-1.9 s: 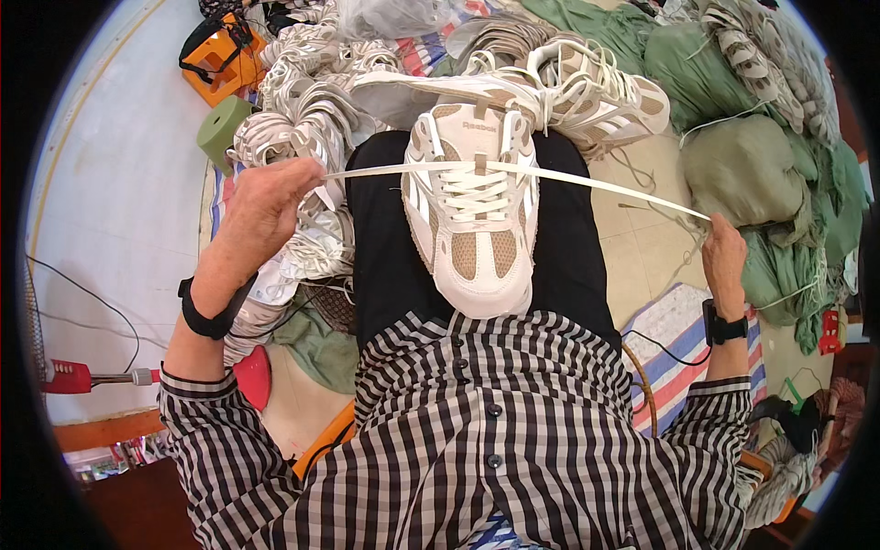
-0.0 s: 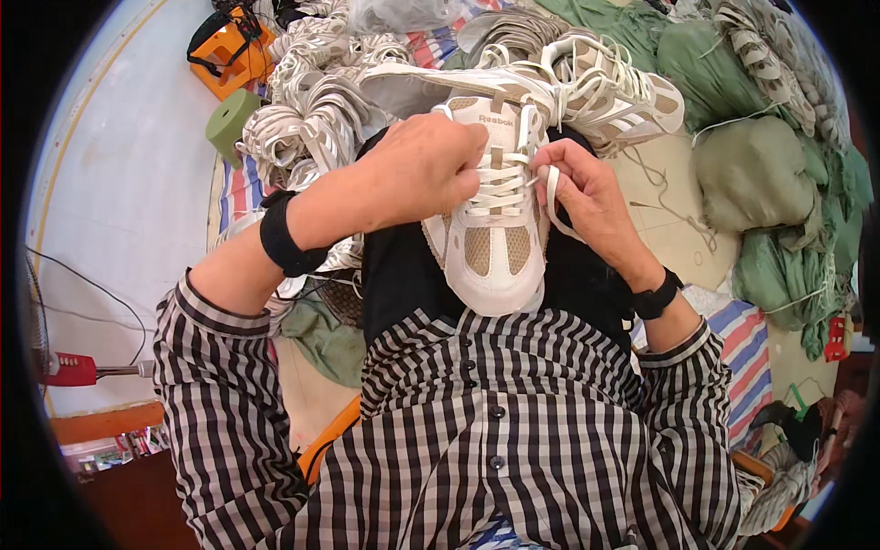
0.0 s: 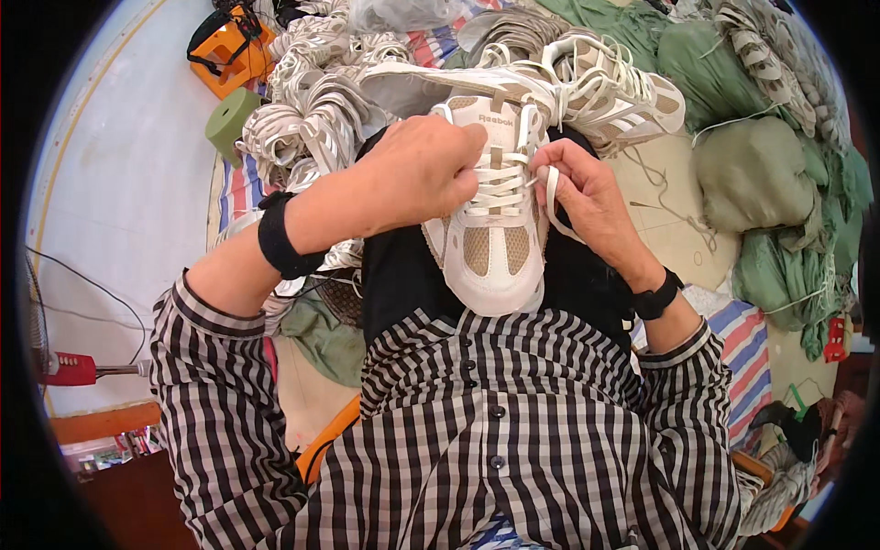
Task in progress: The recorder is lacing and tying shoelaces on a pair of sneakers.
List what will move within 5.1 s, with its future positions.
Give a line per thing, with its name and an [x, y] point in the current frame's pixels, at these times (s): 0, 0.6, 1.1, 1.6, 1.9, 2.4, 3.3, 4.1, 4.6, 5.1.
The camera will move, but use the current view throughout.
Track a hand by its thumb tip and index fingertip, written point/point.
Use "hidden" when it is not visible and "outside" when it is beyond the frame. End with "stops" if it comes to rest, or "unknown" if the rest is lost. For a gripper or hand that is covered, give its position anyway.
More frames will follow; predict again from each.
left hand: [462, 167]/[457, 157] [411, 173]/[411, 152] [364, 176]/[375, 162] [337, 171]/[343, 162] [334, 169]/[340, 160] [287, 209]/[283, 213] [281, 293]/[279, 295] [330, 186]/[337, 182] [447, 157]/[447, 153] [448, 153]/[451, 149]
right hand: [544, 171]/[531, 169] [573, 163]/[566, 158] [800, 207]/[792, 194] [806, 273]/[803, 267] [784, 247]/[780, 241] [601, 163]/[595, 154] [556, 161]/[550, 154] [543, 144]/[551, 152] stops

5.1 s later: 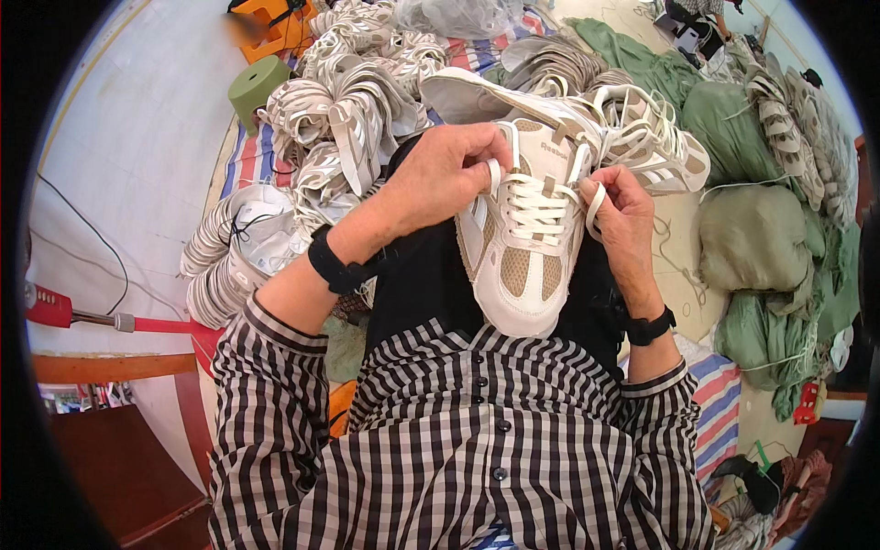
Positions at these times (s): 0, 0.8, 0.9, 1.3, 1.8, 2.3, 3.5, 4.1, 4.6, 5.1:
white flat shoelace: [536, 203] [536, 204] [535, 203] [534, 204] [533, 211] [538, 214] [537, 226] [536, 221] [532, 225] [547, 219]
left hand: [495, 169]/[499, 166] [502, 162]/[510, 160] [504, 161]/[509, 160] [496, 175]/[504, 164] [497, 185]/[497, 174] [491, 184]/[515, 166] [475, 192]/[486, 181] [485, 169]/[503, 176] [501, 181]/[484, 174] [530, 203]/[536, 191]
right hand: [582, 182]/[588, 189] [576, 187]/[585, 195] [575, 187]/[584, 194] [581, 193]/[587, 191] [560, 154]/[556, 147] [572, 182]/[580, 173] [595, 216]/[579, 196] [591, 204]/[577, 194] [570, 194]/[577, 189] [548, 152]/[552, 159]

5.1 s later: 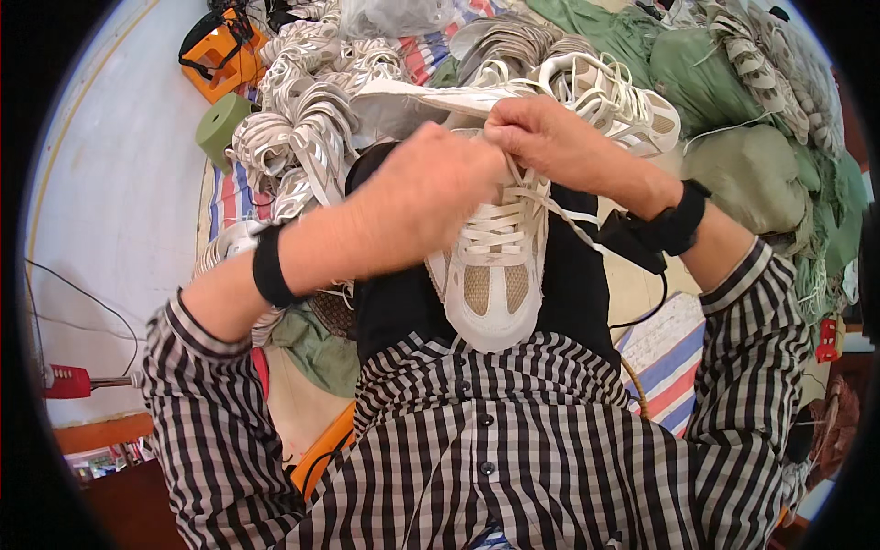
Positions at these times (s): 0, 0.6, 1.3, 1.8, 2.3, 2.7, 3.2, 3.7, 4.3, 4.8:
white flat shoelace: [499, 217] [555, 440] [487, 199] [492, 201] [493, 199] [496, 196] [498, 199] [497, 199] [477, 197] [481, 193]
left hand: [477, 205]/[480, 193] [604, 512]/[637, 495] [604, 6]/[588, 8] [463, 183]/[456, 172] [445, 188]/[452, 167] [450, 192]/[456, 175] [447, 181]/[443, 174] [440, 177]/[450, 166] [279, 181]/[282, 176] [305, 168]/[308, 157]
right hand: [489, 146]/[497, 151] [112, 367]/[138, 322] [546, 242]/[547, 223] [552, 223]/[554, 221] [589, 218]/[588, 211] [597, 175]/[599, 177] [622, 159]/[610, 153] [619, 181]/[608, 180] [540, 190]/[543, 195] [552, 180]/[551, 174]

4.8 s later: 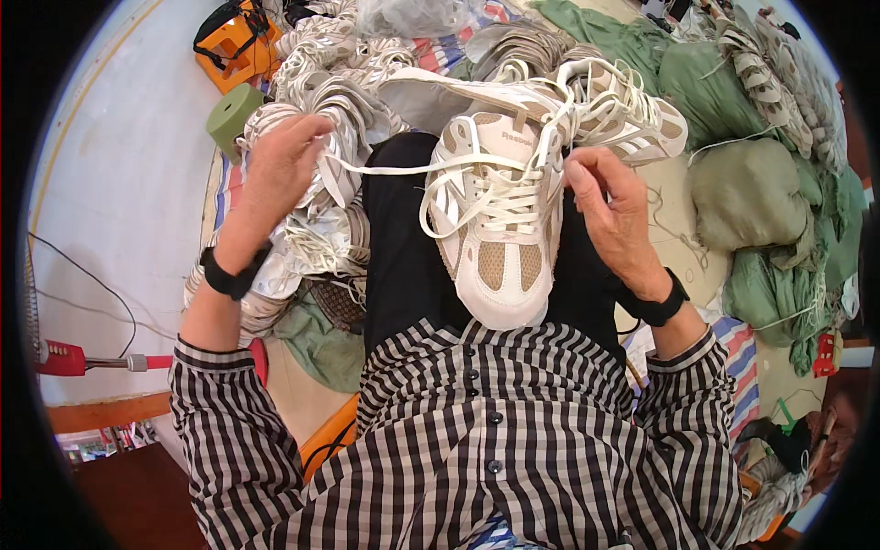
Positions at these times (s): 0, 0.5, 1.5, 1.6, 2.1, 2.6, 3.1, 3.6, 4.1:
white flat shoelace: [495, 184] [508, 192] [510, 178] [509, 179] [513, 175] [509, 180] [500, 175] [506, 171] [495, 176]
left hand: [325, 149]/[329, 139] [472, 195]/[466, 187] [433, 158]/[447, 135] [429, 157]/[442, 136] [465, 149]/[471, 130] [472, 162]/[486, 153] [278, 173]/[285, 160] [190, 111]/[194, 91] [217, 203]/[219, 200]
right hand: [566, 172]/[565, 167] [535, 171]/[541, 168] [675, 195]/[674, 186] [668, 201]/[668, 190] [691, 196]/[692, 192] [699, 213]/[700, 212] [721, 256]/[718, 254] [721, 237]/[719, 231] [580, 162]/[579, 162]

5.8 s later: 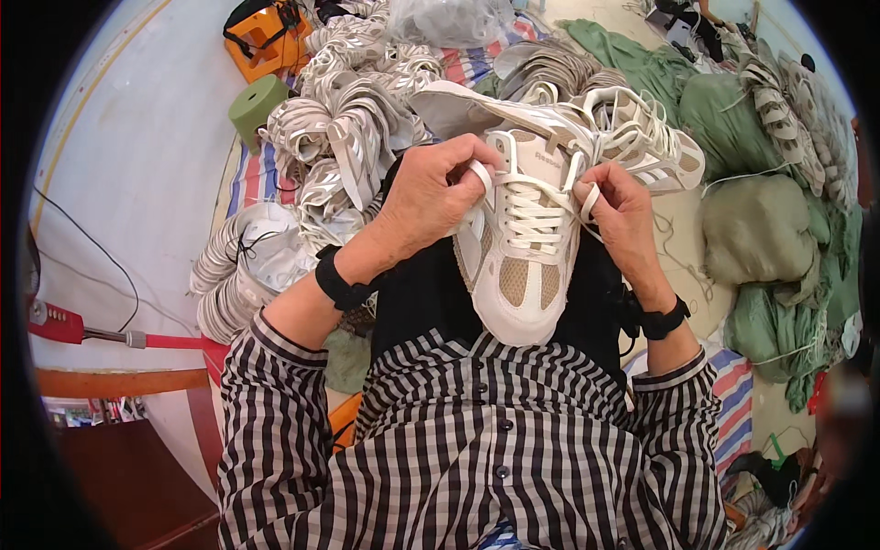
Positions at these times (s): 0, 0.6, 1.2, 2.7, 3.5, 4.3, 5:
white flat shoelace: [533, 209] [536, 208] [535, 211] [528, 226] [543, 234] [547, 219] [531, 202]
left hand: [485, 172]/[493, 169] [489, 166]/[501, 159] [505, 167]/[519, 162] [475, 193]/[480, 180] [534, 210]/[546, 200] [745, 390]/[749, 371] [539, 137]/[538, 125]
right hand: [577, 185]/[582, 191] [578, 185]/[581, 191] [576, 188]/[581, 191] [584, 209]/[569, 195] [544, 161]/[550, 167] [564, 156]/[558, 145] [607, 205]/[606, 205]

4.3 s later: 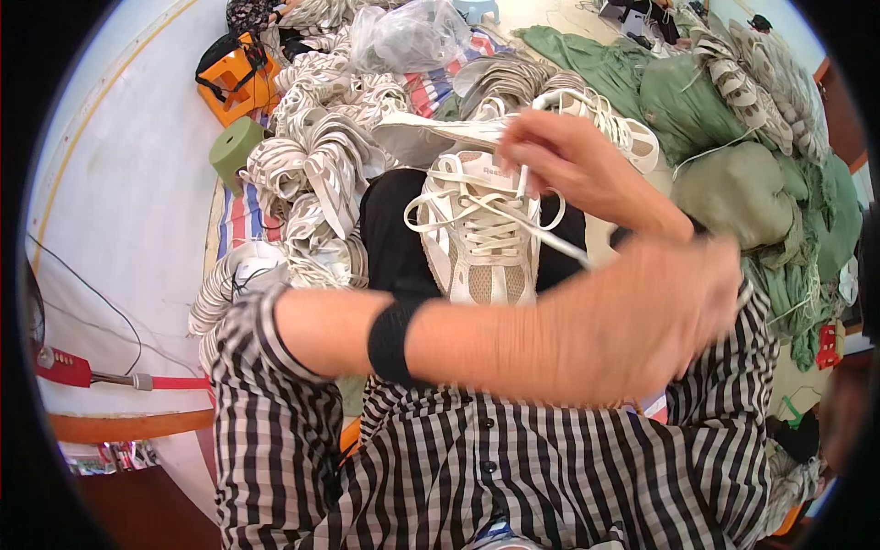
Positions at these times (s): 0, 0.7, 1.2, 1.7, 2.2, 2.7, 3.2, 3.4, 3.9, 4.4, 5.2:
white flat shoelace: [491, 216] [490, 208] [496, 203] [487, 204] [475, 206] [490, 210] [489, 209] [492, 203] stops
left hand: [703, 335]/[705, 317] [487, 148]/[485, 138] [473, 176]/[467, 167] [401, 168]/[389, 165] [290, 176]/[284, 176] [451, 209]/[448, 198] [440, 158]/[454, 152] [433, 158]/[459, 144] [456, 199]/[465, 187] [458, 198]/[466, 170] [428, 194]/[428, 182]
right hand: [505, 161]/[501, 153] [562, 199]/[561, 200] [582, 169]/[575, 167] [556, 196]/[553, 196] [524, 204]/[530, 204] [514, 184]/[515, 173] [532, 179]/[536, 177] [559, 181]/[562, 178] [618, 164]/[615, 156] [678, 154]/[676, 149] [571, 199]/[570, 186]

